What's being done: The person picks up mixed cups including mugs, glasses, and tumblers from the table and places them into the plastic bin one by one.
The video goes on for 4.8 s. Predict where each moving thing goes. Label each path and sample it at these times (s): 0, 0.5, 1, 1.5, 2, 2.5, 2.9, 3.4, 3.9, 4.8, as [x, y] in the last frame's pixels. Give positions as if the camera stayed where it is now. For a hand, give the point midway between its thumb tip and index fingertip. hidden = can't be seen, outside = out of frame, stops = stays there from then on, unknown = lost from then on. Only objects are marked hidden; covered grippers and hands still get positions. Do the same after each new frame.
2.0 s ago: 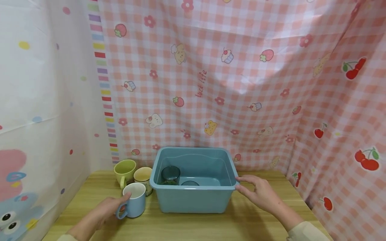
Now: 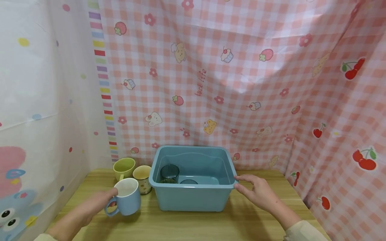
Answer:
light blue mug with white interior: [127, 197] [120, 175] [132, 153] [158, 143] [174, 143] [183, 147] [189, 151] [192, 158] [192, 163] [192, 169]
left hand: [119, 195] [110, 176] [122, 157] [148, 145] [166, 143] [177, 147] [182, 150] [186, 158] [187, 163] [184, 170]

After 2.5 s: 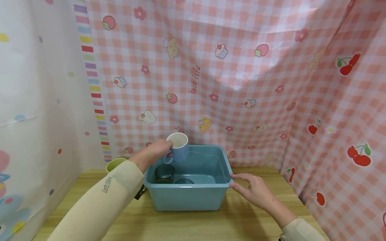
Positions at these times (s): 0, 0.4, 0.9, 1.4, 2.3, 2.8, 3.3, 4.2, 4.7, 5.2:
light blue mug with white interior: [178, 147] [184, 151] [187, 157] [187, 163] [187, 169] [188, 171] [188, 172] [188, 174] stops
left hand: [172, 146] [177, 150] [181, 157] [182, 163] [180, 170] [175, 166] [175, 163] [177, 171] [180, 166] [178, 151]

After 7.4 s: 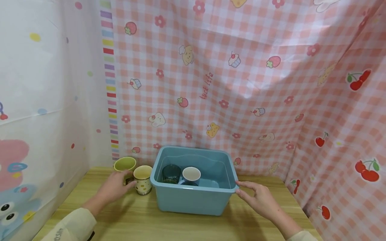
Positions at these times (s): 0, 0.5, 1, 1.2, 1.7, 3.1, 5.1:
cream patterned mug with dark handle: [144, 180] [144, 180] [144, 181] [144, 182] [142, 184] [139, 192] hidden
left hand: [137, 175] [137, 177] [138, 184] [137, 186] [139, 185] [129, 191] unknown

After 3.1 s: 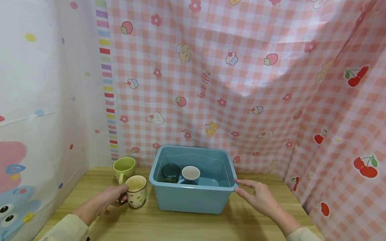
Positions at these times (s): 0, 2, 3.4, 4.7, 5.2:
cream patterned mug with dark handle: [136, 191] hidden [192, 152] [218, 172] [219, 176]

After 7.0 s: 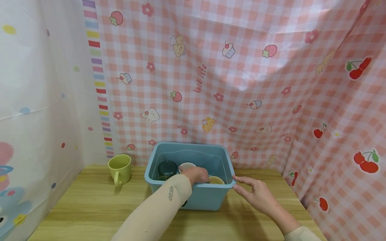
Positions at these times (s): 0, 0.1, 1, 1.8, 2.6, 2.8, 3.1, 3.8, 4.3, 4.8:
right hand: [230, 179] [230, 179] [230, 180] [230, 179] [230, 180] [230, 182] [228, 185] stops

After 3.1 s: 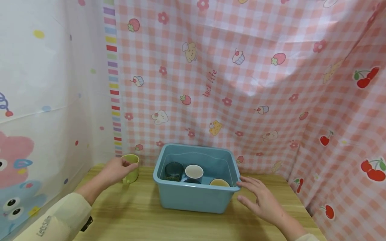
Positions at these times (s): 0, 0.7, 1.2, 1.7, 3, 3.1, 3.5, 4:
left hand: [137, 163] [126, 170] [126, 172] [129, 173] [130, 171] stops

